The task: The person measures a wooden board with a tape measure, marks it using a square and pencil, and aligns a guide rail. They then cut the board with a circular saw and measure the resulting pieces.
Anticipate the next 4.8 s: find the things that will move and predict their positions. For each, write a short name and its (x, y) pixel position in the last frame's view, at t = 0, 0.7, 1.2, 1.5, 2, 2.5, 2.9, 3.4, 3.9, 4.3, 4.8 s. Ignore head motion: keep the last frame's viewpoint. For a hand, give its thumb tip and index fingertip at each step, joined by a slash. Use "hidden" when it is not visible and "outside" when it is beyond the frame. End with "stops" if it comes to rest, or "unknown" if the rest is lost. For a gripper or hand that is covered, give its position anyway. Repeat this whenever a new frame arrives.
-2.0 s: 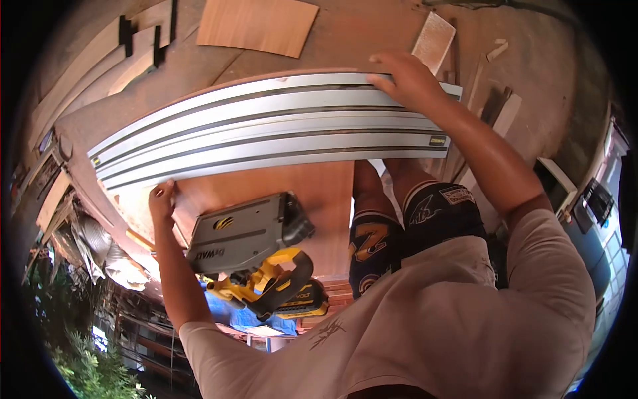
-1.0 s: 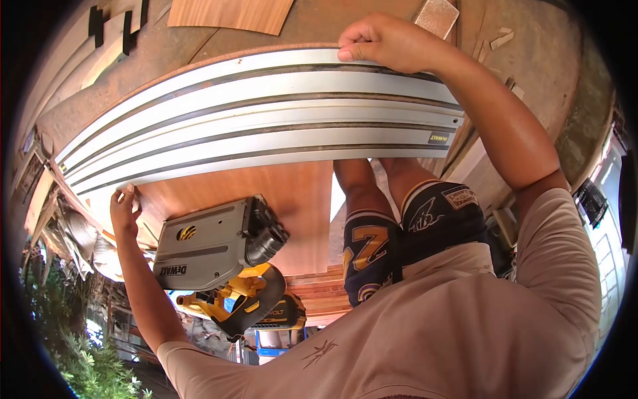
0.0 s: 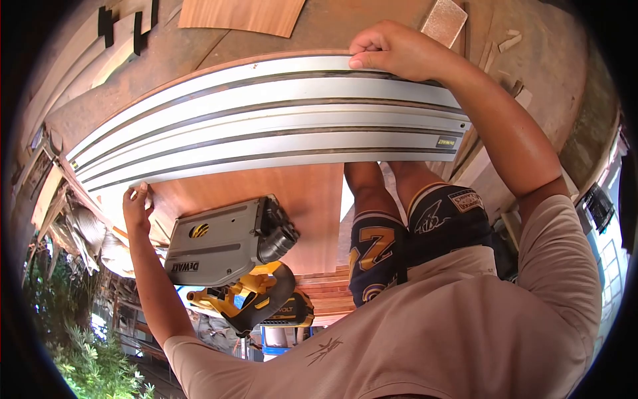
aluminium guide rail: (267, 115) (267, 115) (267, 114) (268, 114) (244, 117) (232, 123) (227, 123) (202, 129) stops
yellow DeWalt circular saw: (235, 263) (235, 263) (235, 263) (235, 263) (235, 263) (235, 263) (235, 263) (235, 263) (238, 268) (265, 291) (344, 257)
left hand: (145, 183)/(136, 186) (145, 183)/(136, 186) (144, 183)/(137, 186) (145, 182)/(137, 186) (145, 183)/(138, 185) (146, 181)/(137, 184) (145, 180)/(138, 184) (141, 272)/(137, 268) (186, 294)/(188, 281) (202, 283)/(201, 276) (195, 175)/(147, 181)
right hand: (352, 64)/(359, 66) (352, 63)/(361, 67) (352, 64)/(360, 66) (353, 62)/(361, 64) (353, 65)/(362, 67) (353, 64)/(361, 67) (353, 64)/(361, 66) (282, 263)/(239, 228) (252, 323)/(227, 300) (278, 346)/(264, 333) (394, 365)/(364, 356)

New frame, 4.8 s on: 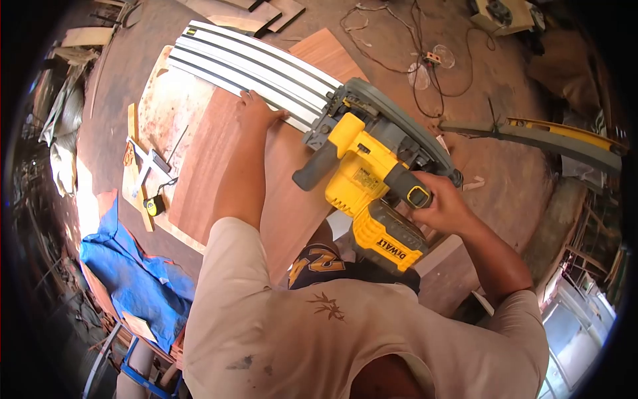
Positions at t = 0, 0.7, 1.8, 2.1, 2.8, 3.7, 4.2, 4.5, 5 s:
yellow DeWalt circular saw: (377, 170) (387, 157) (385, 156) (385, 154) (383, 153) (395, 158) (396, 158) stops
right hand: (410, 211)/(400, 183) (424, 184)/(414, 161) (424, 187)/(417, 164) (424, 178)/(415, 157) (419, 172)/(415, 156) (426, 182)/(423, 164) (441, 177)/(426, 164) (442, 178)/(428, 165) (449, 176)/(430, 167)

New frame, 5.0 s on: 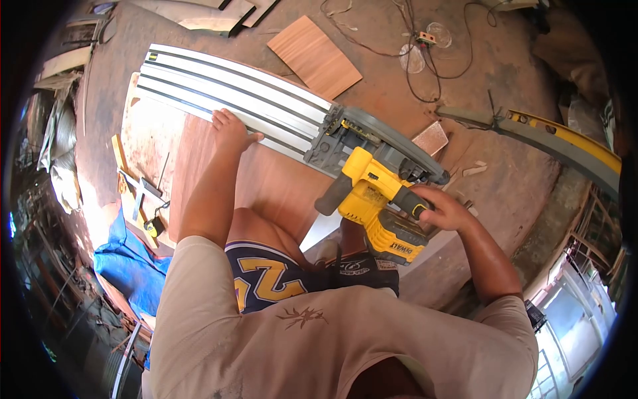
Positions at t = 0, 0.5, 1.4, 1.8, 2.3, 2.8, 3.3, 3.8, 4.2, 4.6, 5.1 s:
yellow DeWalt circular saw: (379, 180) (380, 180) (373, 176) (371, 174) (363, 170) (352, 161) (336, 153) (310, 141) (294, 133) (276, 125) (258, 118)
right hand: (422, 217)/(408, 196) (418, 215)/(408, 200) (405, 205)/(400, 192) (398, 200)/(395, 189) (389, 193)/(386, 182) (374, 182)/(373, 172) (351, 168)/(354, 158) (322, 149)/(328, 144) (303, 140)/(312, 136) (280, 130)/(294, 128) (255, 116)/(272, 120)

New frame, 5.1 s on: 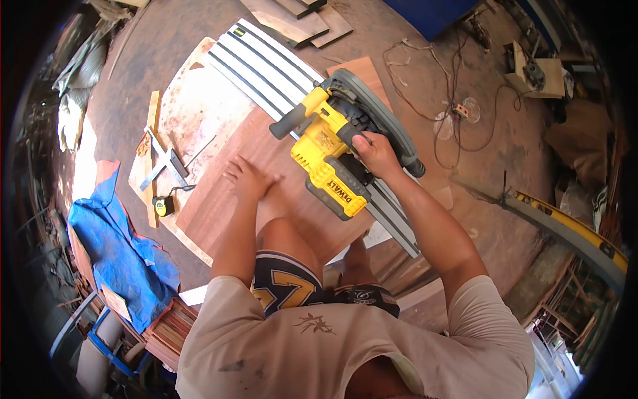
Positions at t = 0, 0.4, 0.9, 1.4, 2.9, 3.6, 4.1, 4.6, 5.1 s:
aluminium guide rail: (289, 92) (289, 92) (289, 92) (289, 92) (289, 92) (346, 146) (458, 156) (498, 188) (501, 197)
yellow DeWalt circular saw: (339, 140) (328, 128) (309, 109) (287, 87) (159, 116) (168, 118) stops
left hand: (275, 171)/(234, 156) (283, 186)/(240, 158) (282, 185)/(238, 158) unknown
right hand: (353, 139)/(353, 147) (338, 123)/(344, 137) (312, 99)/(321, 116) (281, 70)/(292, 91) (149, 116)/(154, 110) (408, 180)/(413, 188) (516, 207)/(518, 218) (532, 189)/(540, 193) (535, 190)/(541, 184)

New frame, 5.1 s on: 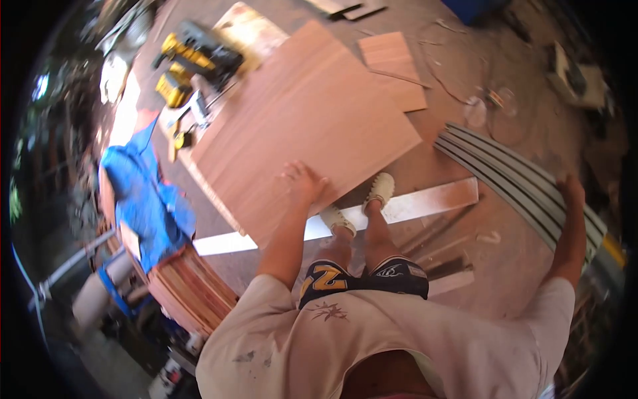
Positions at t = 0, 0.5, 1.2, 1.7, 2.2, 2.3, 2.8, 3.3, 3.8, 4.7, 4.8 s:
large reddish plywood board: (299, 135) (299, 135) (304, 132) (309, 134) (336, 87) (350, 60) (337, 96) (315, 150) (298, 141) stops
right hand: (561, 184)/(569, 179) (560, 182)/(567, 181) (354, 171)/(353, 172) (360, 169)/(352, 168) (444, 120)/(429, 116) (485, 70)/(466, 69) (231, 36)/(263, 10) (236, 134)/(245, 115) (235, 134)/(221, 120) (260, 137)/(248, 120) unknown

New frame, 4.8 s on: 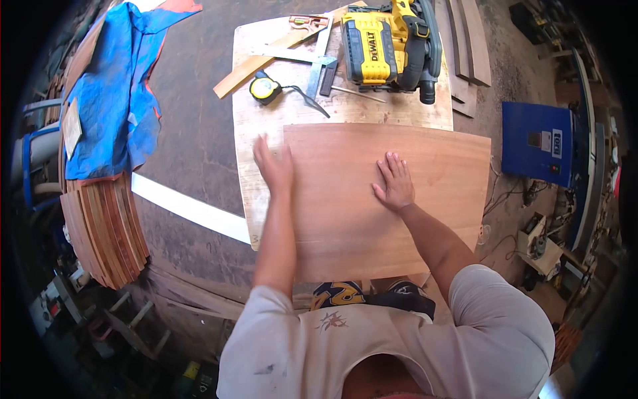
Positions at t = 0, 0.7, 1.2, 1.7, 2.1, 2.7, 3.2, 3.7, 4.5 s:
yellow and black tape measure: (264, 90) (301, 195) (384, 278) (401, 290) (379, 303) (430, 242) (421, 223) (382, 256) (245, 242)
left hand: (286, 147)/(265, 134) (289, 195)/(289, 184) (363, 278)/(374, 265) (380, 292)/(383, 286) (373, 300)/(366, 296) (283, 221)/(265, 221) (344, 248)/(310, 227) (304, 262)/(302, 242) (180, 324)/(181, 327)

